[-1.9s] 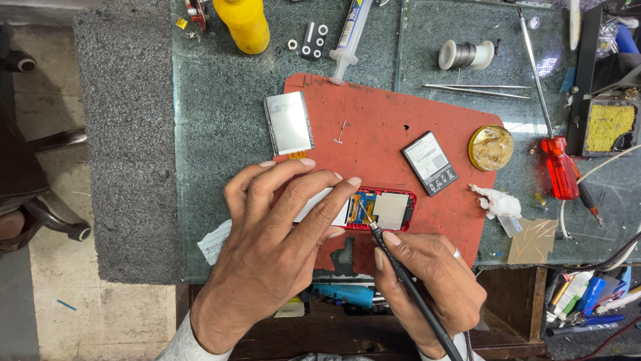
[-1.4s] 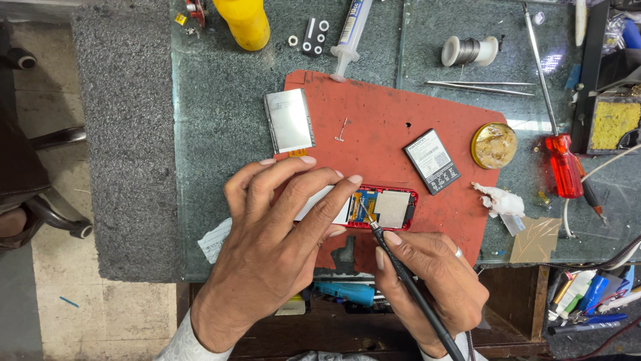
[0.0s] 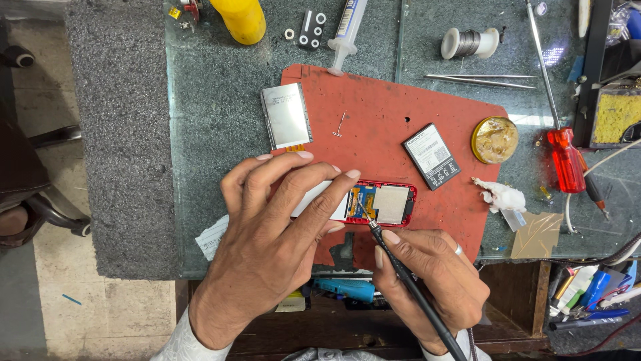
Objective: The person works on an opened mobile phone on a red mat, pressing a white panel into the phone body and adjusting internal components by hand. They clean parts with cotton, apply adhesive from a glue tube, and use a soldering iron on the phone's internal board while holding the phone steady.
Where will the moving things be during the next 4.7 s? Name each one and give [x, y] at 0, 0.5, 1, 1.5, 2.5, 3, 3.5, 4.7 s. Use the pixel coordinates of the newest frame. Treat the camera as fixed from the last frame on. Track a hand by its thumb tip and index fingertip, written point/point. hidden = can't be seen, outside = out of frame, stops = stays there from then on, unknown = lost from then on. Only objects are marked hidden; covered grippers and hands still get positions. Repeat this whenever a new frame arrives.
black soldering iron: [412, 288] [412, 289] [413, 310] outside outside hidden hidden [492, 302]
left hand: [339, 226]/[353, 176] [337, 224]/[354, 174] [290, 205]/[300, 159] [236, 151]/[226, 123] [245, 132]/[238, 133] [282, 164]/[284, 157] [342, 198]/[336, 192] [407, 283]/[401, 270]
right hand: [379, 247]/[393, 231] [378, 247]/[392, 231] [366, 250]/[384, 236] outside outside unknown

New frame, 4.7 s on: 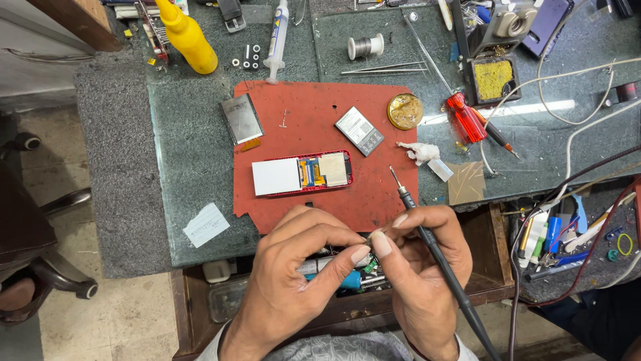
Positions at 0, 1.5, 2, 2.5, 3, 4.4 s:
black soldering iron: [441, 261] [394, 250] [382, 257] [376, 262] stops
silver scalpel blade: [367, 241] [292, 118] stops
left hand: [362, 254]/[355, 243] [273, 124]/[265, 118] [313, 224]/[297, 173] [317, 235]/[301, 179] stops
right hand: [380, 243]/[403, 224] [366, 214]/[376, 193] [355, 229]/[363, 217] [346, 237]/[359, 224] [344, 237]/[359, 224] [343, 237]/[354, 223]

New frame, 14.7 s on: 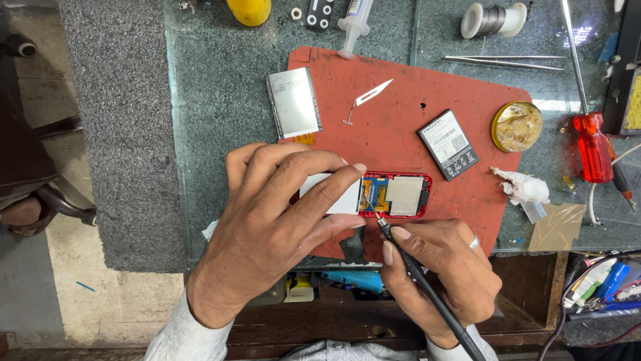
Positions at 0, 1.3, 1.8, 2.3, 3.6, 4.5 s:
right hand: [389, 241]/[406, 233] [390, 237]/[406, 228] [391, 237]/[406, 226] [391, 237]/[407, 226] [392, 231]/[409, 220] [399, 236]/[417, 230]

